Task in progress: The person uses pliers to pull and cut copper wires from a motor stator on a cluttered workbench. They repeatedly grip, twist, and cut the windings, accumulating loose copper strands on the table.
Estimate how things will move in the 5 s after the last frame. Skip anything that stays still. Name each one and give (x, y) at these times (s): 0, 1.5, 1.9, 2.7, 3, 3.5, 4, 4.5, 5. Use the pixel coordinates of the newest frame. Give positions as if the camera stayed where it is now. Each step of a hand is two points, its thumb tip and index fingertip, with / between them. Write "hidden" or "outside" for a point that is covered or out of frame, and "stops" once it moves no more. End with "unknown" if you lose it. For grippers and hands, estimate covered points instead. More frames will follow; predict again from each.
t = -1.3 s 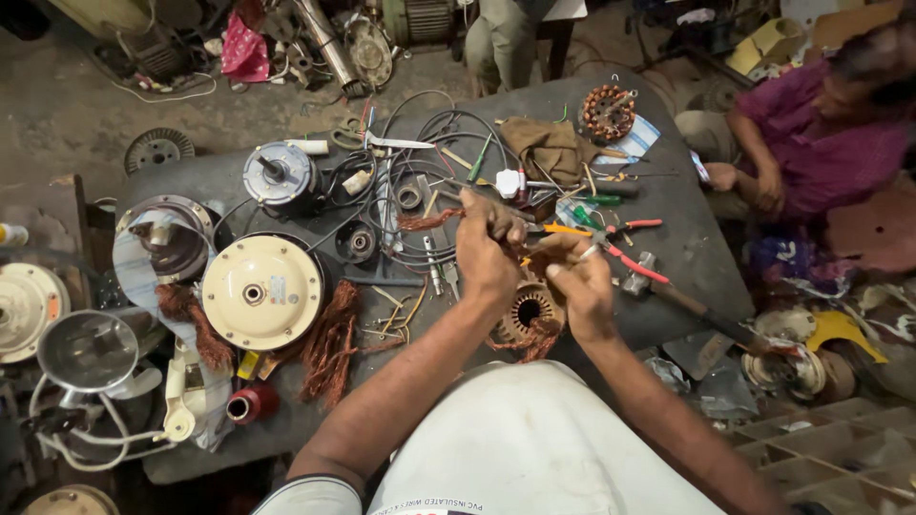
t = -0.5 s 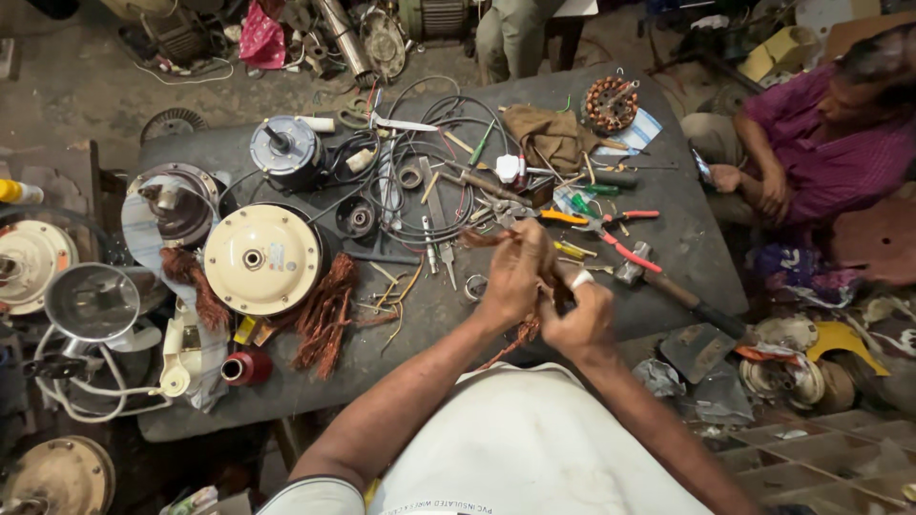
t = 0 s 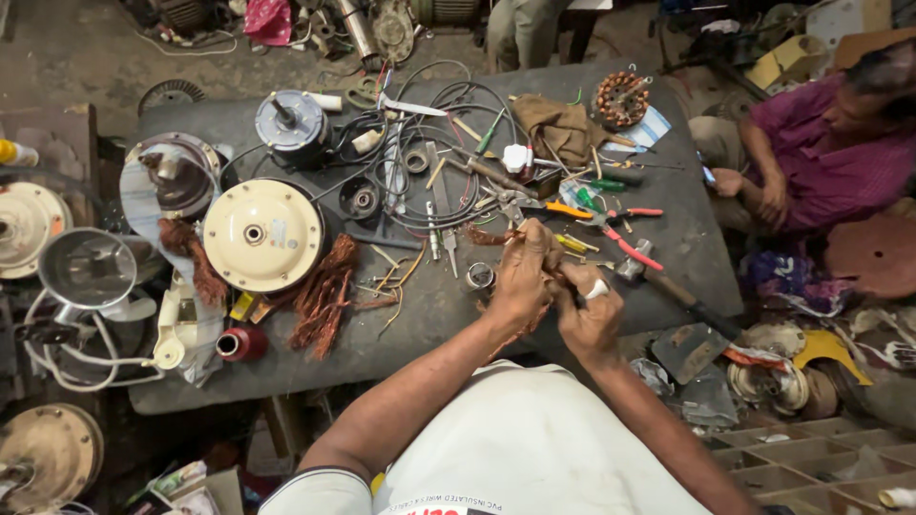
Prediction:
red-handled pliers: (618, 230) (618, 230) (618, 230) (618, 230) (621, 229) (692, 260) (658, 275) (626, 297) (573, 322)
rusty motor stator with copper windings: (541, 293) (536, 274) (528, 287) (528, 287) (528, 287) (523, 293) (527, 288) (532, 284) (507, 295)
twisted bundle of copper wire: (502, 236) (409, 258) (360, 291) (344, 291) stops
left hand: (539, 229)/(545, 258) (397, 242)/(417, 256) (331, 307)/(345, 307) (537, 345)/(510, 324) (532, 340)/(508, 316) (509, 295)/(499, 289) (519, 297)/(507, 294) (536, 316)/(530, 317) (517, 332)/(511, 328)
right hand: (553, 281)/(560, 270) (484, 309)/(476, 296) (511, 252)/(503, 227) (631, 264)/(642, 238) (623, 259)/(624, 241) (693, 295)/(628, 294) (629, 304)/(625, 318) (612, 324)/(564, 323) (575, 361)/(552, 358)

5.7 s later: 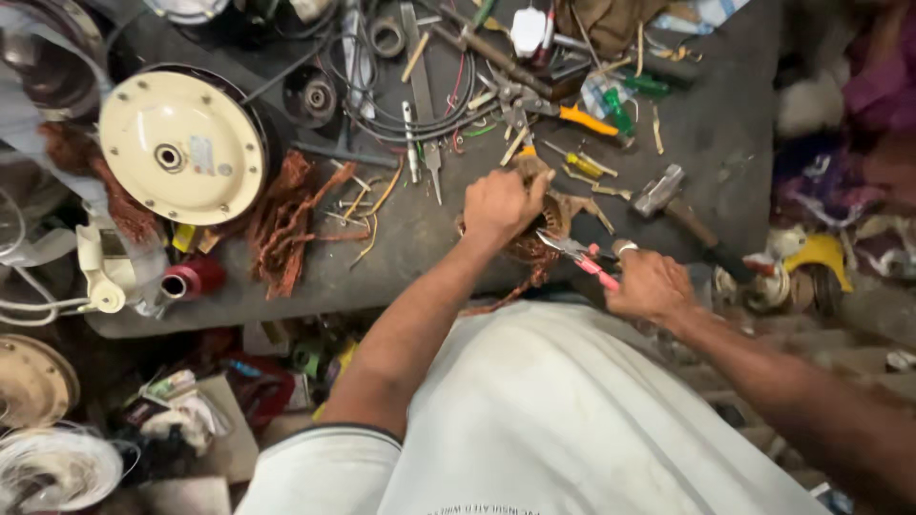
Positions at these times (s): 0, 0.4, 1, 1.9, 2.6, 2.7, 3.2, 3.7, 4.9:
red-handled pliers: (584, 259) (565, 247) (583, 261) (602, 242) (574, 243) (577, 241) (595, 261) (657, 229) (574, 241)
rusty motor stator with copper windings: (532, 223) (522, 211) (542, 214) (529, 212) (527, 203) (529, 203) (546, 211) (552, 199) (519, 227)
left hand: (550, 170)/(522, 176) (525, 184)/(515, 185) (538, 170)/(525, 175) (535, 188)/(503, 170) (526, 189)/(515, 167) (526, 191)/(518, 168) (551, 227)/(538, 181) (554, 233)/(531, 217) (518, 182)/(495, 199)
right hand: (612, 284)/(624, 258) (579, 292)/(591, 258) (578, 304)/(585, 289) (614, 270)/(624, 250) (594, 287)/(595, 262) (590, 278)/(590, 253) (589, 291)/(601, 278) (619, 245)/(589, 246) (607, 265)/(602, 227)

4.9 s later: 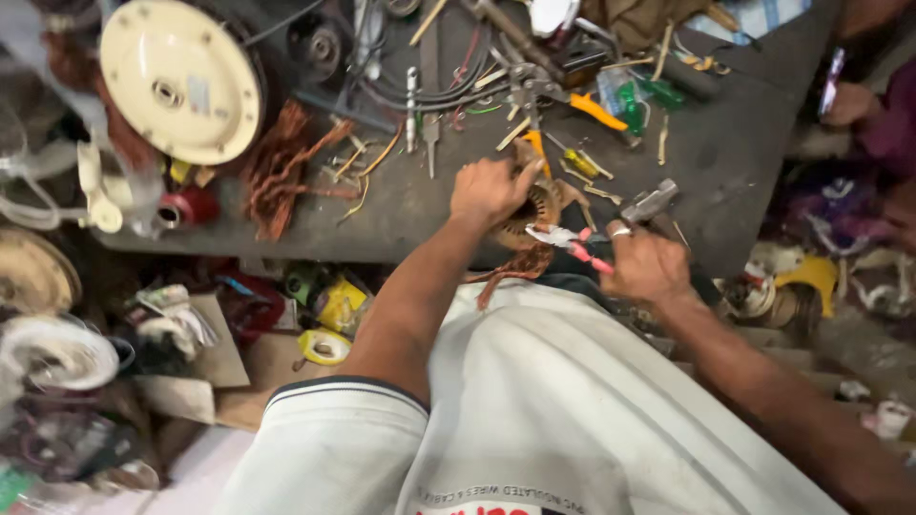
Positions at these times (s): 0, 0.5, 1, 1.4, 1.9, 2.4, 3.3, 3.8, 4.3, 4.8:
red-handled pliers: (575, 248) (557, 245) (577, 246) (597, 242) (597, 230) (589, 234) (569, 273) (575, 231) (566, 225) (538, 255)
rusty motor stator with copper windings: (527, 212) (517, 201) (542, 204) (523, 216) (534, 225) (524, 211) (524, 228) (515, 199) (513, 190) (503, 204)
left hand: (535, 165)/(509, 175) (526, 163)/(509, 165) (548, 157)/(518, 131) (550, 271)/(530, 256) (568, 188)/(539, 194) (530, 195)/(499, 173) (517, 206)/(507, 184) (527, 187)/(515, 159) (532, 153)/(498, 161) (506, 167)/(488, 167)
right hand: (607, 265)/(612, 225) (579, 261)/(589, 236) (594, 258)/(609, 243) (624, 242)/(582, 239) (620, 261)/(615, 247) (630, 256)/(635, 231) (579, 271)/(597, 242) (618, 256)/(625, 237) (607, 259)/(604, 233) (553, 264)/(568, 236)

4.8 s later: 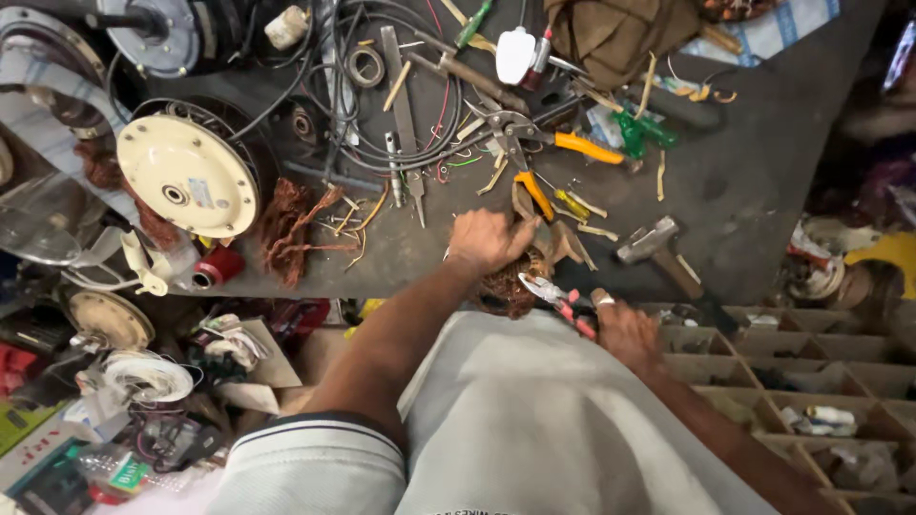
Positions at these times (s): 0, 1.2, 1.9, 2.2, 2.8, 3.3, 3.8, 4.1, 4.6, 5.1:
red-handled pliers: (564, 305) (591, 289) (605, 238) (597, 218) hidden hidden (618, 271) (633, 295) (635, 287) (611, 300)
rusty motor stator with copper windings: (522, 262) (533, 273) (542, 258) (534, 245) (575, 202) (583, 240) (571, 248) (575, 281) (575, 260) (567, 259)
left hand: (524, 227)/(508, 222) (531, 310)/(512, 278) (563, 227)/(549, 221) (551, 220)/(513, 198) (575, 174)/(567, 163) (605, 211)/(577, 205) (574, 210)/(545, 196) (567, 338)/(554, 329) (589, 217)/(560, 212) (576, 215)/(553, 218)
right hand: (580, 316)/(597, 285) (605, 330)/(595, 307) (625, 256)/(649, 243) (631, 228)/(639, 205) (562, 197)/(566, 176) (569, 141)/(574, 113) (648, 299)/(648, 257) (674, 331)/(655, 287) (682, 323)/(671, 284) (643, 330)/(655, 291)

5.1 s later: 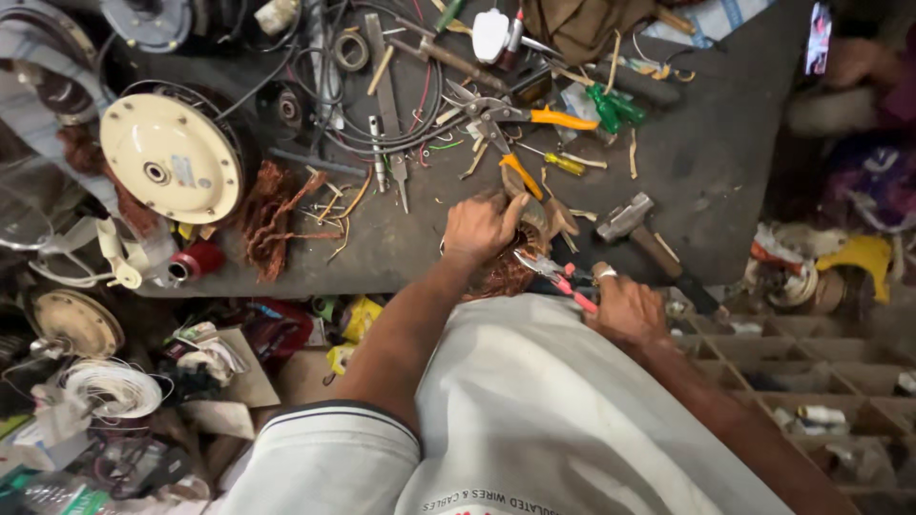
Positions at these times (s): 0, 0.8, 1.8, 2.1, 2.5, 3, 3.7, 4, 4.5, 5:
red-handled pliers: (561, 282) (553, 277) (539, 312) (544, 312) (531, 317) (502, 314) (544, 307) (548, 303) (547, 303) (551, 315)
rusty motor stator with copper windings: (517, 240) (510, 229) (492, 272) (493, 270) (493, 270) (472, 264) (494, 257) (502, 263) (489, 272) (501, 275)
left hand: (521, 199)/(504, 206) (524, 192)/(507, 198) (508, 233)/(487, 232) (514, 236)/(493, 233) (506, 223)/(498, 213) (484, 235)/(465, 242) (507, 206)/(474, 216) (501, 256)/(475, 240) (468, 273)/(450, 284) (520, 237)/(490, 203)
right hand: (590, 307)/(600, 272) (575, 289)/(582, 261) (568, 348)/(578, 326) (576, 341)/(568, 305) (549, 333)/(571, 311) (520, 346)/(538, 312) (547, 310)/(566, 304) (561, 347)/(557, 332) (556, 327)/(538, 308) (585, 352)/(592, 323)

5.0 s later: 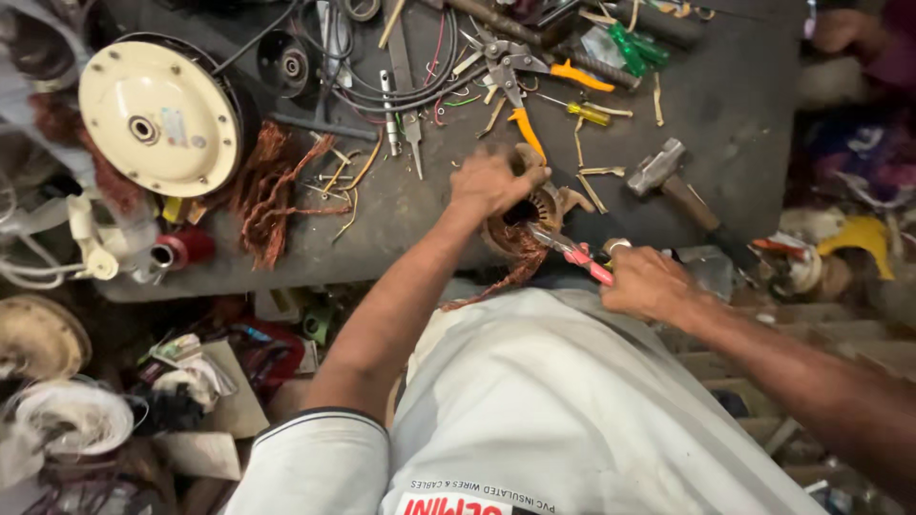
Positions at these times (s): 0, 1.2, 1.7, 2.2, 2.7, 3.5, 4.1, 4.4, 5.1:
red-handled pliers: (577, 256) (541, 253) (565, 263) (588, 241) (570, 254) (561, 246) (626, 223) (632, 208) (572, 141)
rusty motor stator with copper windings: (522, 215) (527, 185) (517, 220) (536, 207) (527, 206) (518, 198) (517, 210) (504, 214) (464, 205)
left hand: (544, 167)/(508, 138) (527, 157)/(506, 167) (547, 167)/(523, 176) (560, 164)/(533, 159) (548, 158)/(509, 158) (541, 146)/(504, 154) (484, 243)/(488, 203) (485, 232)/(490, 220) (551, 232)/(536, 147)
right hand: (619, 288)/(621, 262) (557, 282)/(568, 247) (597, 282)/(596, 248) (613, 289)/(615, 253) (598, 280)/(605, 251) (580, 259)/(594, 225) (648, 256)/(660, 247) (661, 232)/(674, 210) (588, 157)/(582, 149)

